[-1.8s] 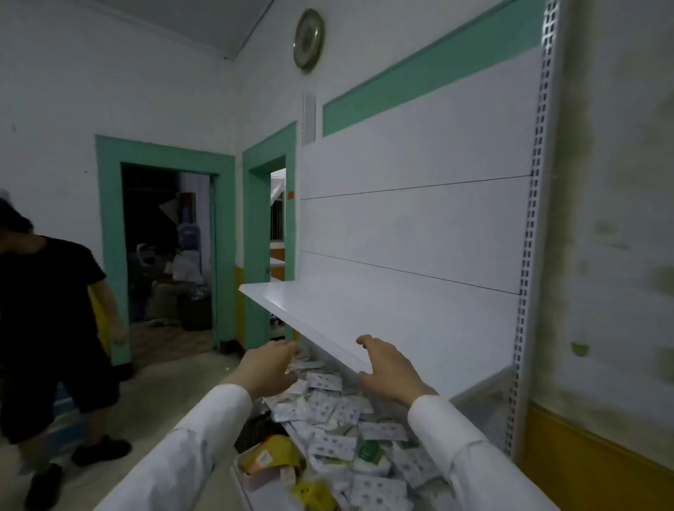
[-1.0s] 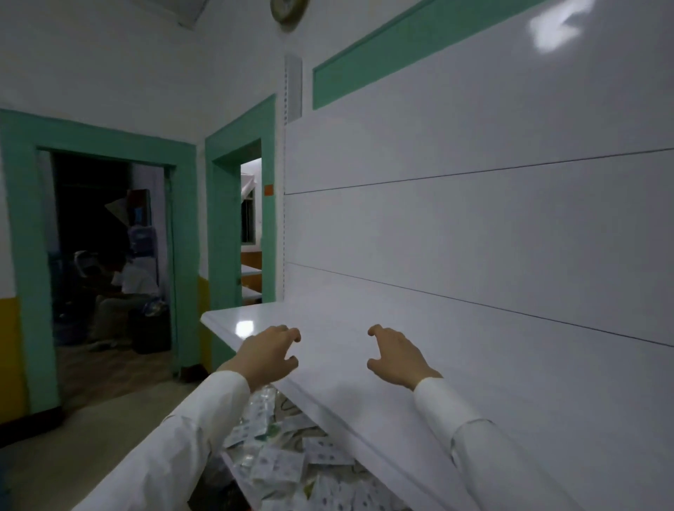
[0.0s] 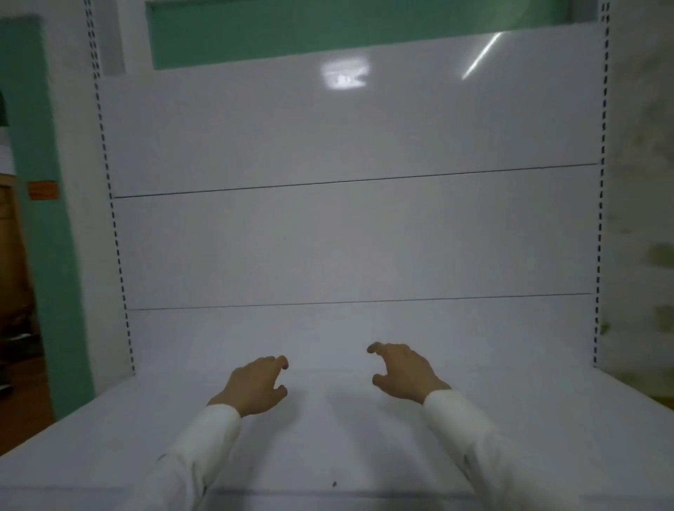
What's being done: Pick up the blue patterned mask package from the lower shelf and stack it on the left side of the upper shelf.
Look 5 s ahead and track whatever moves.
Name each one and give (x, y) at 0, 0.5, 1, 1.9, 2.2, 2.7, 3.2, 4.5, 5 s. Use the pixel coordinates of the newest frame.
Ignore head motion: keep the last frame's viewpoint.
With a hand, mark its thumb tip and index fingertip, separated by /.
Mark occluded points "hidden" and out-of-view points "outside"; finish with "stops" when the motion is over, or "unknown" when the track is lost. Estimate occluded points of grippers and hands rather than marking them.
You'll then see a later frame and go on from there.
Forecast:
left hand: (289, 378)/(289, 357) (284, 412)/(285, 385) outside outside outside outside outside outside outside
right hand: (373, 370)/(368, 342) (383, 407)/(377, 360) outside/(383, 501) outside outside outside outside outside outside

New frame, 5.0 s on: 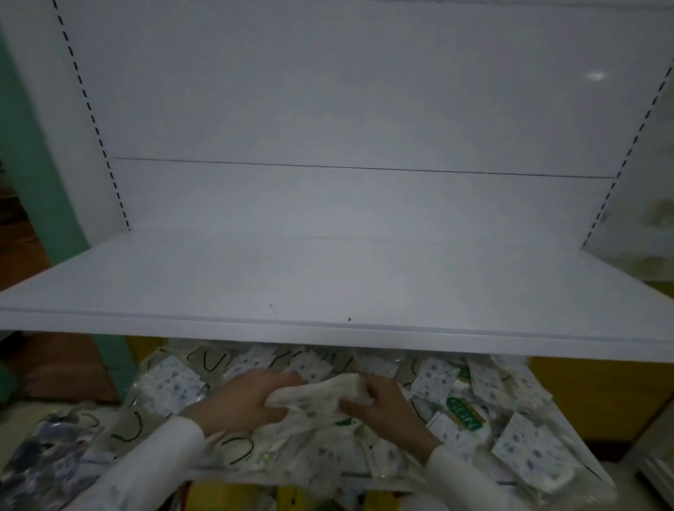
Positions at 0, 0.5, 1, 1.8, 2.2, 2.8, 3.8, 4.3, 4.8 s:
blue patterned mask packages (first bunch): (318, 401) (367, 272) (369, 278) (186, 262) (126, 230) (141, 239) (146, 238) stops
left hand: (293, 410)/(313, 393) (338, 276)/(332, 250) (323, 280)/(325, 286) (134, 269)/(127, 262) (84, 235)/(78, 223) (100, 234)/(108, 238) (98, 239)/(106, 230) (123, 322)/(139, 314) (94, 445)/(105, 444)
right hand: (338, 400)/(338, 387) (394, 279)/(401, 269) (409, 278)/(413, 286) (227, 258)/(228, 256) (162, 235)/(153, 231) (172, 231)/(178, 230) (154, 232)/(161, 216) (191, 312)/(180, 300) (213, 414)/(202, 421)

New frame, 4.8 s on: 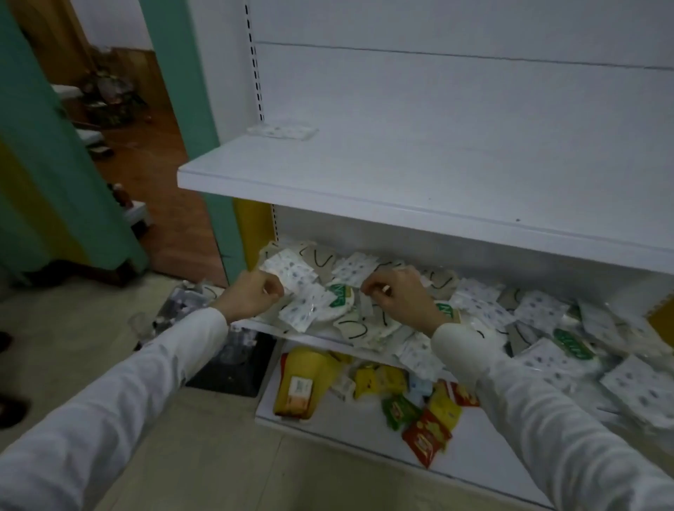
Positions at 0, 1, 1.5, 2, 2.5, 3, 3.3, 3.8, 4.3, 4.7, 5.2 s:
blue patterned mask packages (second bunch): (305, 308) (283, 294) (272, 287) (241, 285) (279, 265) (314, 285) (353, 230) (407, 160) (405, 163) (387, 149) (306, 75)
left hand: (277, 292)/(282, 293) (260, 308)/(265, 308) (268, 288)/(270, 287) (236, 285)/(233, 276) (261, 257)/(259, 262) (297, 286)/(304, 259) (330, 231)/(336, 205) (369, 155)/(368, 137) (357, 160)/(361, 162) (337, 146)/(342, 143) (265, 69)/(267, 66)

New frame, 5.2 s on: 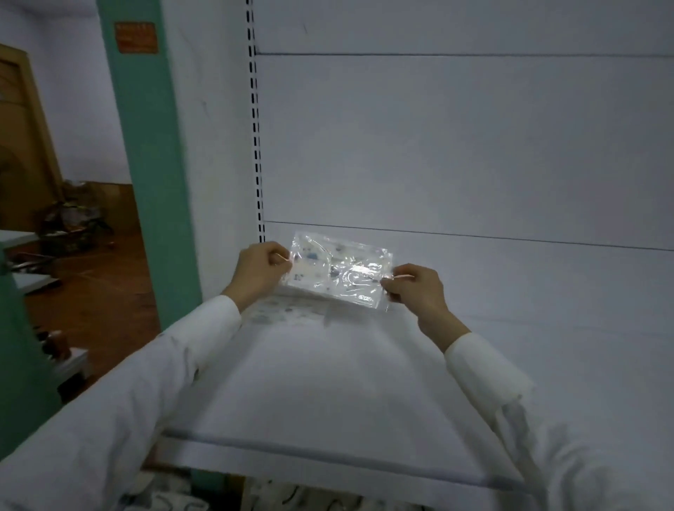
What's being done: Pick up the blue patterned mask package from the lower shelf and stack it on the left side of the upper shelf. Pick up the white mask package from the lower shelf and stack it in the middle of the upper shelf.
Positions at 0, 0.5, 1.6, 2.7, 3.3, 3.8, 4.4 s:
blue patterned mask packages (second bunch): (338, 270) (293, 300) (289, 310) stops
left hand: (287, 264)/(288, 260) (255, 292)/(258, 290) (247, 292)/(250, 292) outside outside outside outside
right hand: (382, 285)/(388, 276) (330, 305)/(331, 304) (331, 298)/(336, 297) outside outside outside outside/(306, 504)

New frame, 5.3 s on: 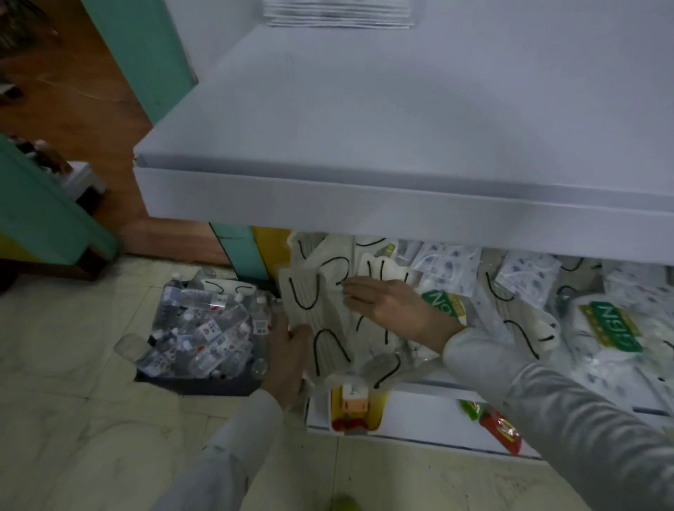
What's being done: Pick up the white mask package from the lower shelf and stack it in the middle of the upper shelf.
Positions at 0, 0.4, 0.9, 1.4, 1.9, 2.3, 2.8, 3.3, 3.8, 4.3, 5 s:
off-white mask packages with black loops: (316, 321) (353, 309) (433, 347) outside outside outside (648, 51) outside outside (600, 13) (600, 16)
left hand: (318, 323)/(320, 301) (319, 306)/(337, 300) (415, 342)/(417, 314) outside/(557, 362) unknown
right hand: (353, 288)/(348, 298) (334, 354)/(325, 352) (508, 394)/(525, 330) outside unknown

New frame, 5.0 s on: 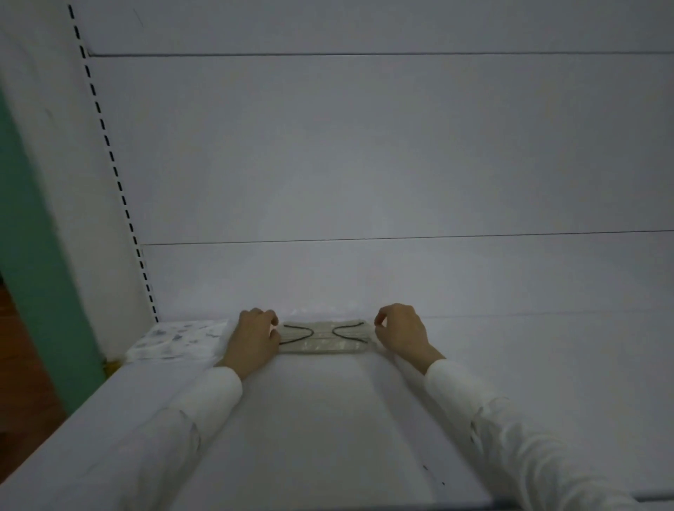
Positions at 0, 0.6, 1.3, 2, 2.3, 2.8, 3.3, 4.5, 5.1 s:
left hand: (273, 327)/(274, 320) (242, 458)/(249, 448) outside outside outside outside outside outside (246, 477)/(249, 440)
right hand: (385, 324)/(378, 323) (357, 422)/(346, 404) outside (320, 491)/(337, 497) (336, 496)/(341, 492) outside outside outside (367, 467)/(361, 420)

